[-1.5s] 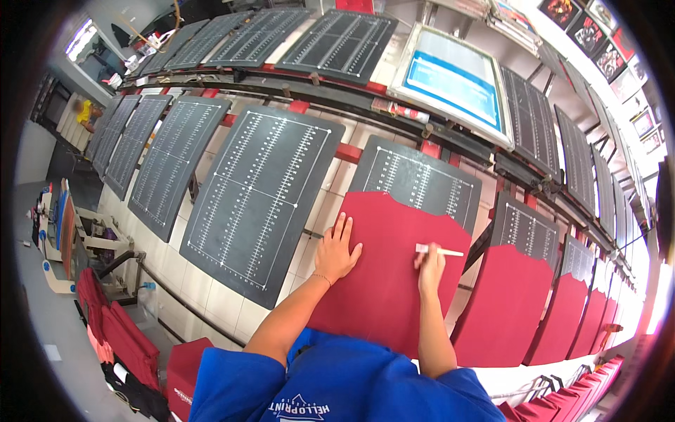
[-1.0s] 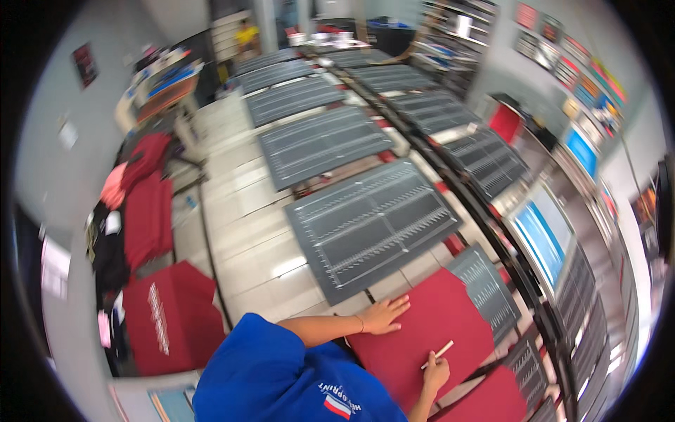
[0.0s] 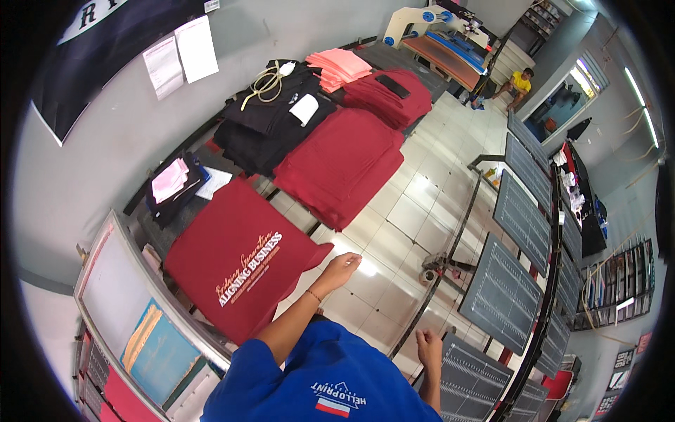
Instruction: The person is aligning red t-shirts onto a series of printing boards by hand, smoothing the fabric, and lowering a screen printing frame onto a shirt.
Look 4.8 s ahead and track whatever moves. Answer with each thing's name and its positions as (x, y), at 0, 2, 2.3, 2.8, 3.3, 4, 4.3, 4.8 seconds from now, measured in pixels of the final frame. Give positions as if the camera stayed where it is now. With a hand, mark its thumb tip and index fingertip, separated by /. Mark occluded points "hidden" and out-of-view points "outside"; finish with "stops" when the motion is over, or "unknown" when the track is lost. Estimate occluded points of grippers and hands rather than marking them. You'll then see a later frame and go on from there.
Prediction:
thick stack of red fabric: (340, 167) (334, 161) (335, 164) (331, 164) (335, 107) (335, 154) (335, 165) (360, 177)
bundle of red shirt fabric: hidden hidden hidden (356, 198) (372, 167) (458, 253) (487, 259) (523, 300)
left hand: (359, 260)/(360, 258) (383, 172)/(376, 182) (366, 155)/(359, 158) (369, 180)/(362, 192) (382, 165)/(367, 167) (488, 265)/(473, 276) (504, 275)/(495, 278) (539, 294)/(530, 304)
right hand: (419, 331)/(421, 336) (345, 105)/(343, 107) (356, 117)/(347, 122) (363, 131)/(358, 143) (367, 52)/(355, 59) (363, 136)/(355, 147) (374, 148)/(370, 157) (407, 203)/(408, 205)

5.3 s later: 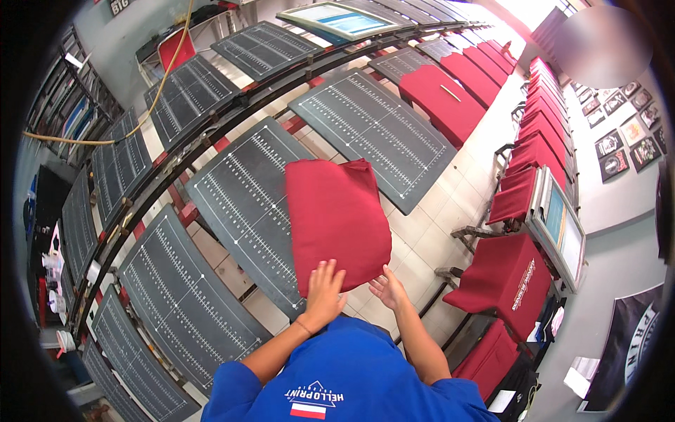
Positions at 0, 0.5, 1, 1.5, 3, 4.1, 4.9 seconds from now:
bundle of red shirt fabric: (337, 222) (337, 224) (288, 229) (298, 241) (296, 236) (289, 240) (290, 242)
left hand: (345, 293)/(341, 269) (315, 237)/(312, 231) (219, 283)/(223, 276) (263, 316)/(267, 320) (229, 230)/(226, 228) (325, 270)/(325, 264) (321, 264)/(321, 265)
right hand: (385, 268)/(379, 272) (386, 257)/(386, 253) (380, 266)/(376, 263) (407, 271)/(406, 269) (374, 286)/(372, 287) (335, 263)/(336, 270) (346, 261)/(339, 261)

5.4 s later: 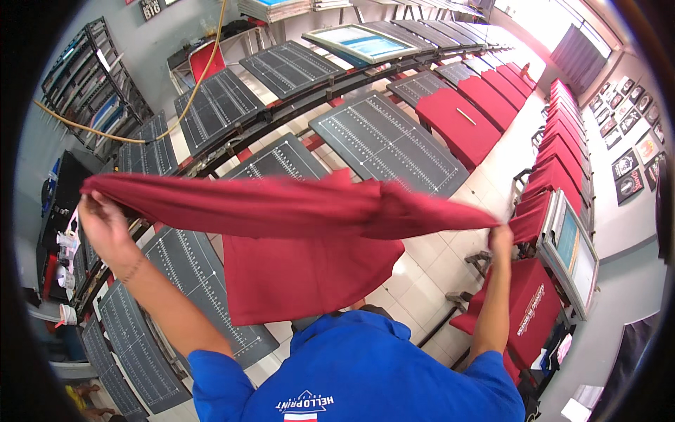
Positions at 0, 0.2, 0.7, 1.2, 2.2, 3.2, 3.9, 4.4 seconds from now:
bundle of red shirt fabric: (306, 274) (306, 274) (306, 274) (306, 274) (284, 338) outside outside outside
red shirt panel: (432, 213) (463, 168) (495, 119) (418, 163) stops
red shirt panel: (232, 206) (261, 155) (247, 109) (271, 188) stops
red shirt panel: hidden hidden hidden hidden hidden (239, 391) (206, 323) (189, 330)
right hand: (497, 229)/(492, 228) (542, 163)/(534, 149) (547, 61)/(535, 43) (417, 188)/(408, 193) (421, 292)/(374, 280) (213, 413)/(200, 398) (165, 369)/(156, 361) outside

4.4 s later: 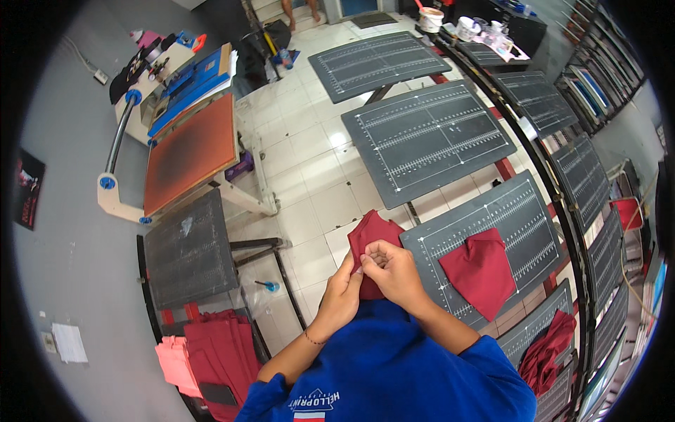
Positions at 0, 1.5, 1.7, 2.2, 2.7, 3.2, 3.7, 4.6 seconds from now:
bundle of red shirt fabric: (374, 243) (227, 115) (224, 146) (218, 144) (215, 127) (232, 128) (250, 124) (270, 130)
red shirt panel: hidden hidden (329, 192) (380, 76) (353, 66) stops
left hand: (362, 267)/(365, 246) (250, 134)/(259, 141) (203, 164)/(210, 163) (214, 164)/(223, 158) (234, 148)/(242, 139) (260, 147)/(269, 139) (283, 137)/(289, 139) (179, 153)/(180, 149)
right hand: (361, 256)/(363, 255) (261, 112)/(263, 114) (309, 147)/(315, 149) outside (248, 121)/(251, 119) (266, 137)/(272, 136) (295, 129)/(297, 132) (376, 203)/(381, 201)

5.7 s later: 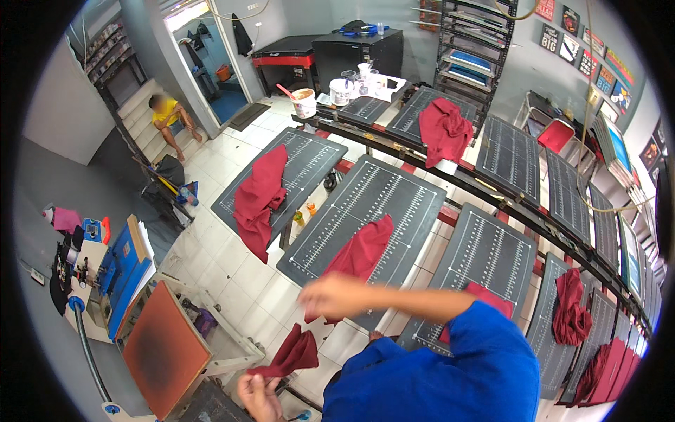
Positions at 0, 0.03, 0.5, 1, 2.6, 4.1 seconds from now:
bundle of red shirt fabric: (290, 354) (294, 356) (292, 385) (322, 401) (437, 402) (633, 235)
red shirt panel: hidden hidden hidden (384, 332) (502, 154) (502, 154)
left hand: (260, 377)/(258, 374) (261, 373)/(262, 371) (311, 367)/(318, 365) (254, 355)/(249, 343) (309, 406)/(306, 391) (603, 230)/(599, 226)
right hand: (314, 305)/(308, 295) (304, 339)/(299, 328) (325, 371)/(328, 365) (401, 350)/(399, 347) (492, 379)/(488, 369) (599, 351)/(593, 352)

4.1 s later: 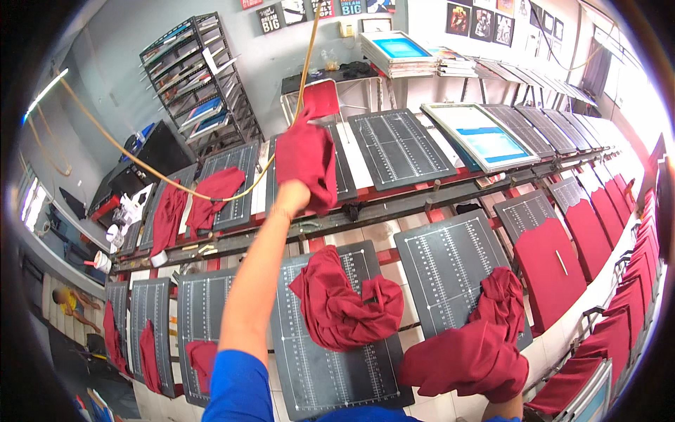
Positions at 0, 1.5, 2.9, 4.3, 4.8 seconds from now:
bundle of red shirt fabric: (306, 164) (324, 194) stops
red shirt panel: (500, 299) (491, 318) (510, 204) (460, 315) (461, 338)
red shirt panel: (464, 361) (483, 172) stops
left hand: (306, 187)/(302, 185) (481, 373)/(477, 366) (454, 173)/(453, 162) (416, 389)/(421, 385) (414, 416)/(416, 418)
right hand: (467, 303)/(460, 307) (498, 360)/(505, 352) (647, 183)/(646, 162) (529, 339)/(519, 339) (531, 361)/(529, 363)

